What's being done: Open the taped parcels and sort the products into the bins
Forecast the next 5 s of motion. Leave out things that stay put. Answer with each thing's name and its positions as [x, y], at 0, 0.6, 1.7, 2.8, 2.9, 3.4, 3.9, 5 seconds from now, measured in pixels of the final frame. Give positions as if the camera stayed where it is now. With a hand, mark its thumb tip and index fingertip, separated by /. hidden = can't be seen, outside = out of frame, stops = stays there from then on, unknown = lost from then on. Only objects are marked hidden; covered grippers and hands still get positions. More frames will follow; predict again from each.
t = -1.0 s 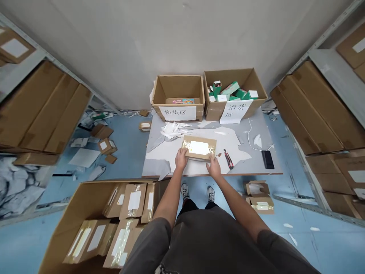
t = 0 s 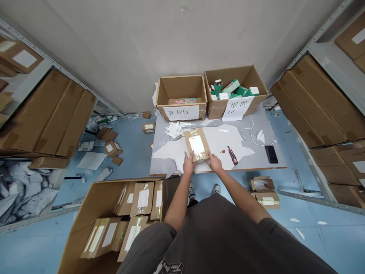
small taped cardboard parcel with white labels: [197, 145] [201, 146] [201, 140] stops
left hand: [196, 162]/[193, 151] [195, 158]/[195, 148] [196, 148]/[195, 138] [198, 156]/[198, 146] [198, 153]/[198, 144] [195, 137]/[191, 130] [196, 149]/[195, 138] [199, 150]/[191, 141]
right hand: [206, 161]/[207, 151] [208, 157]/[209, 151] [209, 146]/[208, 138] [209, 155]/[208, 148] [209, 151]/[208, 145] [209, 136]/[209, 128] [209, 147]/[208, 137] [208, 146]/[211, 140]

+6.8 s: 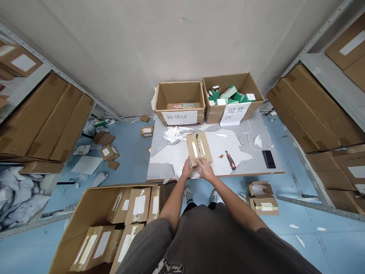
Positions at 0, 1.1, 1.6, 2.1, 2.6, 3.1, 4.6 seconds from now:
small taped cardboard parcel with white labels: [199, 148] [197, 150] [202, 148] [196, 150] [195, 151] [195, 152] [193, 157]
red and black utility knife: [230, 161] [230, 161] [230, 161] [230, 161] [232, 159] [232, 157] [184, 150]
right hand: [199, 169]/[194, 159] [207, 166]/[206, 154] [204, 165]/[199, 155] [198, 171]/[191, 164] [223, 158]/[224, 149] [230, 161]/[232, 159] [189, 156]/[185, 146]

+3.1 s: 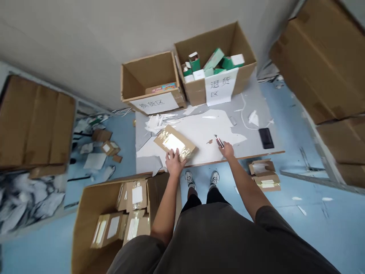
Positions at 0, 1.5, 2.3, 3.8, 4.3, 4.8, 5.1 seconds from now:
red and black utility knife: [220, 143] [163, 142] [190, 156] [169, 142] [169, 142] [180, 148] [190, 155]
left hand: [187, 159]/[178, 148] [170, 153]/[158, 143] stops
right hand: [220, 146]/[222, 143] [167, 150]/[162, 139] [193, 160]/[187, 155] [170, 147]/[166, 140] [170, 149]/[166, 141] [181, 154]/[178, 148] [193, 160]/[188, 155]

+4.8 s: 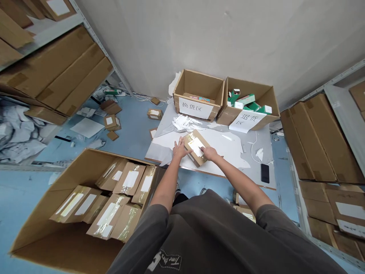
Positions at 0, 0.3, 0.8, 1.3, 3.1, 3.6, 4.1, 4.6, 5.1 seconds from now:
red and black utility knife: [203, 150] [210, 158] [218, 167] [221, 163] hidden [217, 161] [222, 166] [220, 163] [218, 159]
left hand: [193, 150]/[184, 137] [192, 150]/[184, 137] [193, 150]/[187, 138] [196, 161]/[205, 153] [201, 164]/[204, 153] [201, 165]/[204, 153] [203, 159]/[205, 148] [203, 153]/[207, 146] [204, 153]/[206, 146]
right hand: [204, 155]/[201, 149] [213, 163]/[207, 158] [219, 169]/[215, 162] [222, 167]/[220, 158] unknown

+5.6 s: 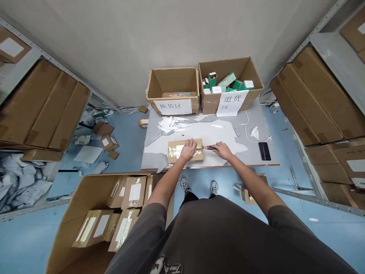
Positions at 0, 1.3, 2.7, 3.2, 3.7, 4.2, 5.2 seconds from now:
small taped cardboard parcel with white labels: [185, 151] [186, 150] [177, 150] stops
red and black utility knife: [210, 148] [210, 152] [199, 147] [200, 149] [203, 154] [205, 150] [202, 147]
left hand: [195, 150]/[196, 142] [180, 163]/[189, 156] [189, 160]/[189, 147] [189, 160]/[188, 147] [190, 158]/[189, 147] [189, 149]/[190, 139] [186, 149]/[190, 146]
right hand: [213, 150]/[212, 149] [209, 147]/[210, 149] [197, 147]/[199, 148] [199, 148]/[200, 150] [201, 153]/[202, 156] [203, 149]/[202, 151] [201, 149]/[201, 147]

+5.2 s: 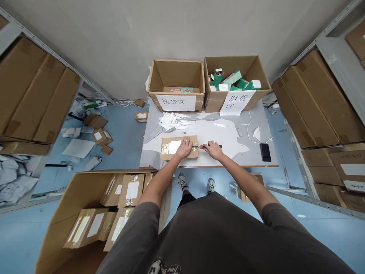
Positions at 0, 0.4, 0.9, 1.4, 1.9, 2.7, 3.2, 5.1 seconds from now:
small taped cardboard parcel with white labels: [179, 148] [180, 148] [180, 148] [180, 148] [180, 149] [180, 148] [188, 147] [182, 147]
red and black utility knife: [206, 147] [206, 147] [204, 145] [205, 146] [204, 144] [209, 149] [217, 151] [213, 154]
left hand: [190, 148]/[193, 145] [189, 148]/[192, 144] [189, 148]/[193, 144] [189, 147]/[193, 144] [189, 147]/[192, 145] [178, 163]/[180, 144] [196, 156]/[187, 143] [173, 159]/[172, 155]
right hand: [205, 149]/[204, 146] [204, 149]/[203, 146] [203, 148]/[203, 145] [203, 147]/[203, 144] [202, 145]/[202, 142] [210, 143]/[208, 145] [216, 145]/[218, 150] [183, 159]/[189, 150]

